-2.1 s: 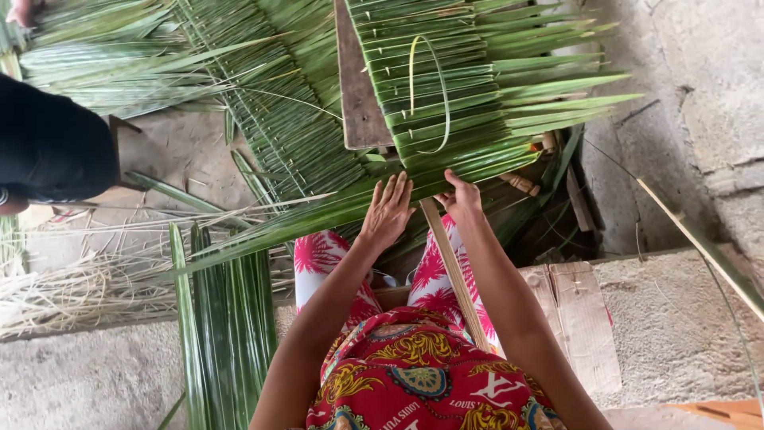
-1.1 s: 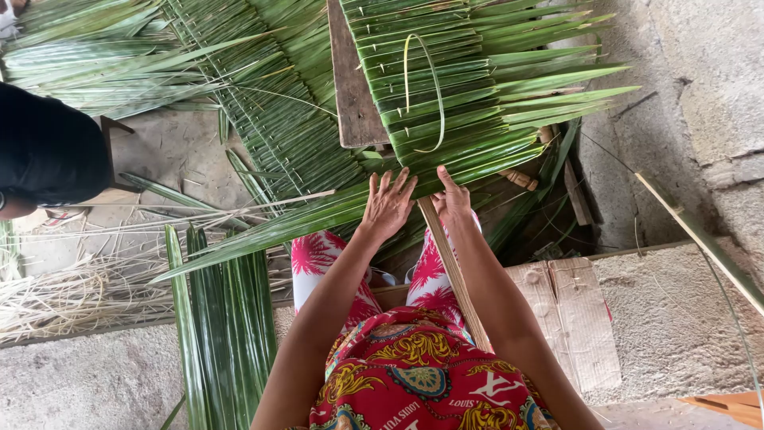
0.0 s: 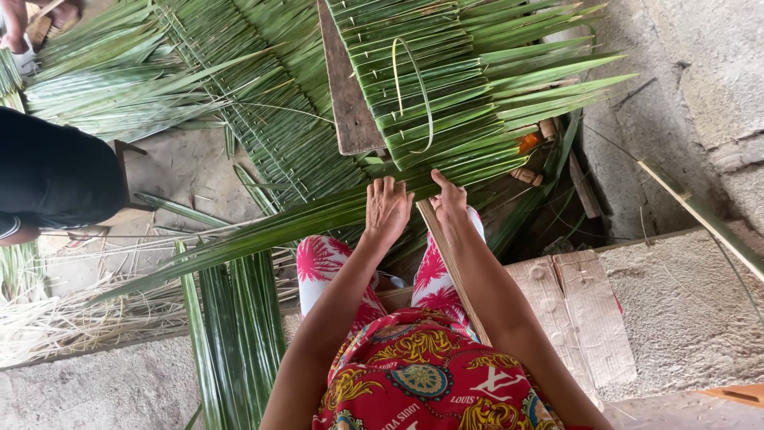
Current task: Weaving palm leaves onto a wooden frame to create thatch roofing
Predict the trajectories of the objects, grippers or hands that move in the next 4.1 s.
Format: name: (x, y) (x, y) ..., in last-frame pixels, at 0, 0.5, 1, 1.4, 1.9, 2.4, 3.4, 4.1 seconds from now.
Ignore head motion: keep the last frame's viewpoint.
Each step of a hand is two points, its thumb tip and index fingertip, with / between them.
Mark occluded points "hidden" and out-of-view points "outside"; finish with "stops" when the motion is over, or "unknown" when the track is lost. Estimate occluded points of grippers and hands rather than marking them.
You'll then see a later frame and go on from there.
long green palm leaf: (376, 198) (380, 199) (411, 193) (430, 189) (443, 181) stops
left hand: (411, 195)/(401, 186) (395, 196)/(393, 190) (425, 176)/(414, 194) (421, 175)/(417, 189) (422, 168)/(403, 185) (422, 164)/(413, 178) (401, 178)/(419, 189) (405, 197)/(426, 205)
right hand: (431, 167)/(445, 177) (429, 166)/(445, 178) (430, 171)/(444, 180) (432, 174)/(446, 185) (460, 162)/(460, 191) (465, 149)/(480, 172) (470, 169)/(478, 186) (467, 154)/(481, 174)

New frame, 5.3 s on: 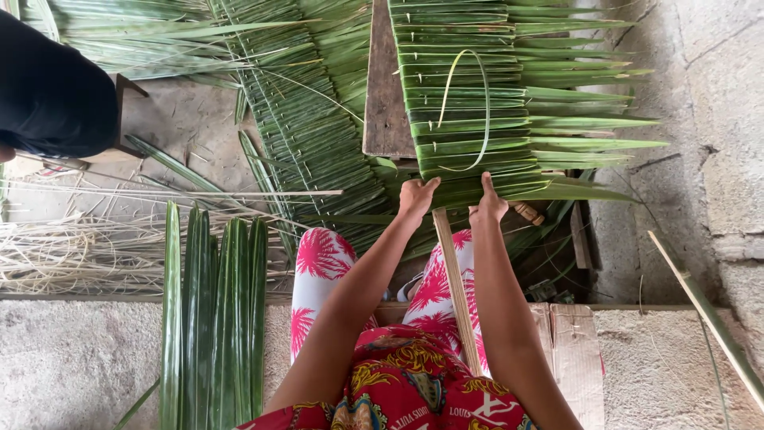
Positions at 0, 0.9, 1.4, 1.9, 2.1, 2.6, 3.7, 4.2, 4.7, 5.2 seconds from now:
long green palm leaf: (460, 192) (467, 192) (474, 192) (474, 189) (474, 191) (475, 192) (475, 198) (473, 208) (476, 205) (474, 199)
thin pale stitching strip: (486, 80) (486, 80) (485, 86) (465, 125) (467, 139) (482, 145) (485, 135) (485, 146) (486, 175) (489, 170)
left hand: (439, 178)/(427, 193) (430, 160)/(419, 157) (439, 117)/(437, 115) (433, 149)/(431, 157) (438, 162)/(432, 164) (437, 164)/(435, 164) (431, 171)/(429, 170) (435, 204)/(429, 213) (422, 243)/(424, 223) (417, 193)/(418, 190)
right hand: (488, 172)/(491, 189) (463, 170)/(462, 181) (455, 172)/(463, 187) (456, 170)/(459, 181) (454, 173)/(457, 182) (453, 175)/(458, 190) (456, 178)/(462, 197) (451, 179)/(462, 201) (455, 183)/(458, 196) (457, 178)/(457, 192)

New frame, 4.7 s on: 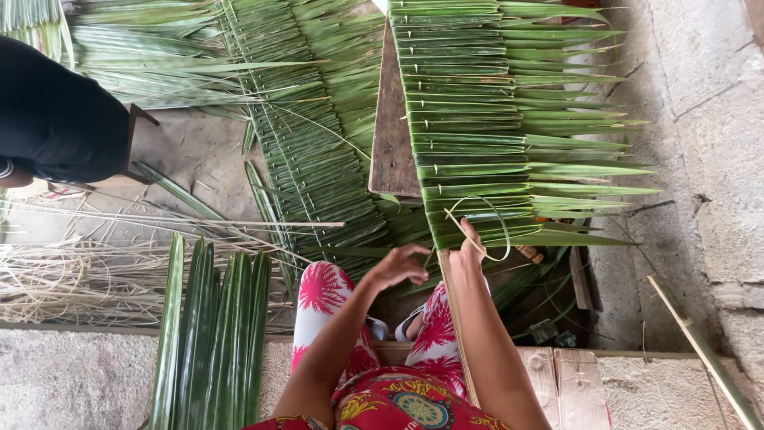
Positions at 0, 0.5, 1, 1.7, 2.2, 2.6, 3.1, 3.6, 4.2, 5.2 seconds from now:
palm thatch panel on wooden slat: (483, 131) (487, 137) (486, 137) (484, 139) (487, 144) (490, 148) (482, 143) (480, 141) (474, 134) (483, 131)
thin pale stitching strip: (495, 211) (497, 208) (492, 208) (490, 212) (494, 212) (494, 219) (485, 216) (474, 198) (454, 155) (465, 180)
left hand: (429, 272)/(431, 253) (425, 223)/(426, 220) (437, 236)/(441, 242) (446, 237)/(442, 246) (451, 239)/(447, 242) (452, 238)/(451, 236) (445, 233)/(442, 232) (438, 218)/(443, 219) (449, 97)/(440, 52) (442, 189)/(437, 186)

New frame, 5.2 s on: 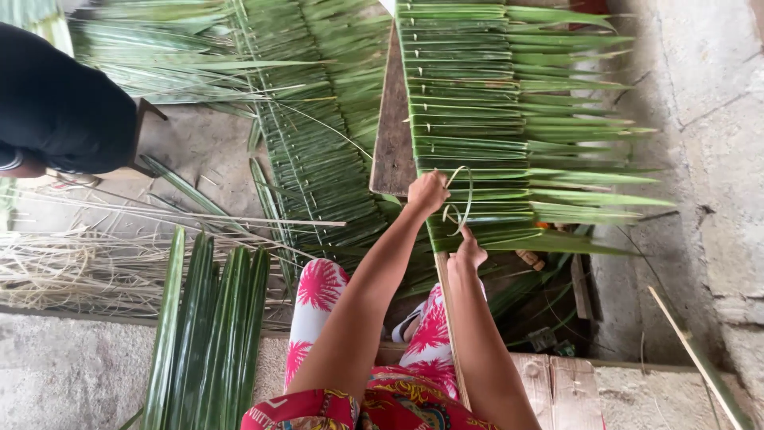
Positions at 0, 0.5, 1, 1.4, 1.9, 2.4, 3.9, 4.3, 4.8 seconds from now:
palm thatch panel on wooden slat: (489, 134) (477, 134) (477, 140) (479, 149) (482, 146) (485, 142) (446, 159) (447, 141) (425, 143)
thin pale stitching strip: (470, 183) (464, 193) (451, 194) (472, 221) (476, 188) (486, 194) (448, 179) stops
left hand: (447, 191)/(442, 188) (451, 240)/(463, 227) (451, 243)/(457, 245) (472, 270)/(470, 238) (457, 267)/(462, 273) (461, 276)/(466, 282) (336, 275)/(359, 273) (335, 283)/(353, 278) (253, 344)/(242, 347)
right hand: (460, 216)/(474, 232) (461, 221)/(470, 233) (459, 219)/(466, 228) (452, 216)/(464, 234) (456, 222)/(458, 228) (463, 211)/(471, 231) (462, 256)/(453, 252) (463, 239)/(464, 239) (474, 241)/(483, 239)

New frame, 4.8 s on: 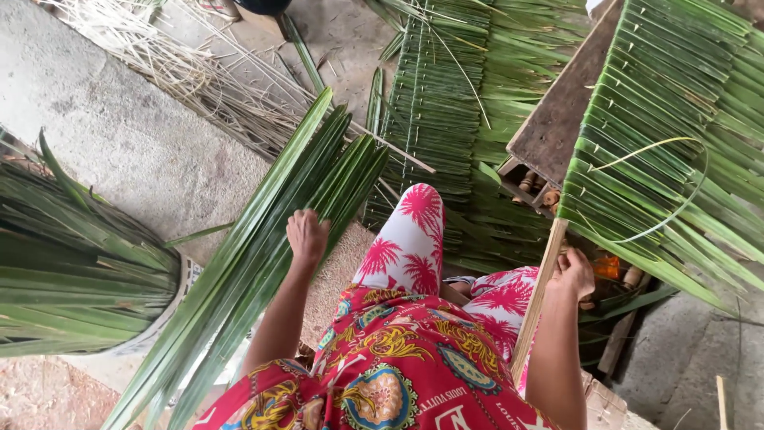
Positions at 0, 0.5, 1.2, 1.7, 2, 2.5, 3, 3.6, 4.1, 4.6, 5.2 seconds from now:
long green palm leaf: (313, 215) (303, 198) (394, 165) (472, 180) (504, 191) (537, 224) (545, 224) (583, 165) (597, 122) (602, 108) (547, 124)
long green palm leaf: (227, 245) (227, 245) (227, 245) (227, 245) (227, 245) (227, 245) (222, 251) (231, 244) (225, 229) (248, 235) (253, 218)
left hand: (329, 220)/(318, 217) (324, 199)/(317, 192) (438, 167)/(454, 169) (466, 180)/(476, 179) (478, 193)/(489, 187) (497, 201)/(508, 181) (267, 191)/(265, 183) (270, 193)/(268, 191) (237, 191)/(237, 180) (283, 189)/(287, 181) (278, 183)/(281, 177)
right hand: (572, 245)/(581, 248) (573, 253)/(581, 251) (572, 259)/(583, 257) (576, 261)/(585, 257) (588, 261)/(590, 258) (544, 251)/(549, 233) (543, 224)/(537, 220) (577, 167)/(580, 150) (610, 141)/(608, 119) (638, 149)/(617, 135) (560, 138)/(546, 135)

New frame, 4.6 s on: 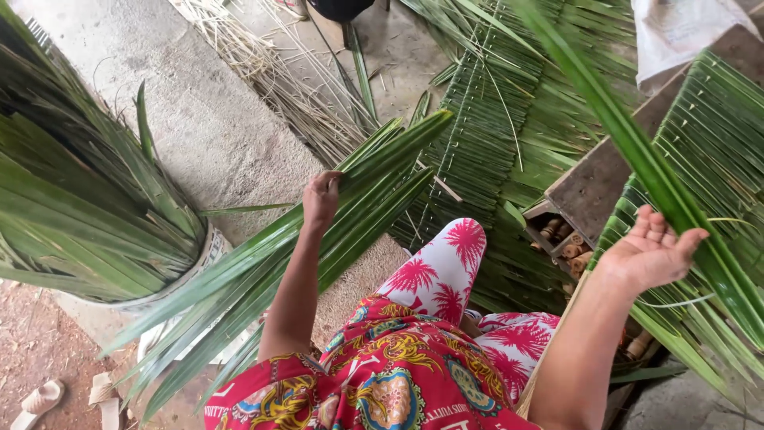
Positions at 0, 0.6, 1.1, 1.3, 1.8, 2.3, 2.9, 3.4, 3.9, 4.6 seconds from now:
long green palm leaf: (663, 185) (599, 186) (356, 108) stops
long green palm leaf: (298, 215) (311, 201) (323, 200) (374, 209) (456, 238) (437, 255) (414, 249) (386, 260) (380, 260) (377, 263)
long green palm leaf: hidden hidden hidden hidden (401, 201) (401, 201) (332, 167) (291, 191) (288, 196) (288, 196)
long green palm leaf: hidden hidden hidden hidden (343, 219) (343, 219) (343, 219) (343, 219) (325, 231) (316, 214)
left hand: (335, 180)/(340, 173) (335, 173)/(339, 168) (349, 179)/(354, 171) (387, 197)/(396, 187) (442, 251)/(444, 233) (454, 235)/(444, 248) (382, 147)/(367, 125) (352, 151)/(336, 126) (377, 206)/(364, 188) (364, 194)/(357, 171)
right hand: (706, 235)/(686, 216) (621, 204)/(606, 197) (448, 178)/(453, 146) (454, 206)/(463, 167) (480, 242)/(498, 210) (479, 240)/(501, 214) (480, 237)/(482, 232) (450, 247)/(454, 243) (446, 249)/(447, 246) (444, 250)/(446, 246)

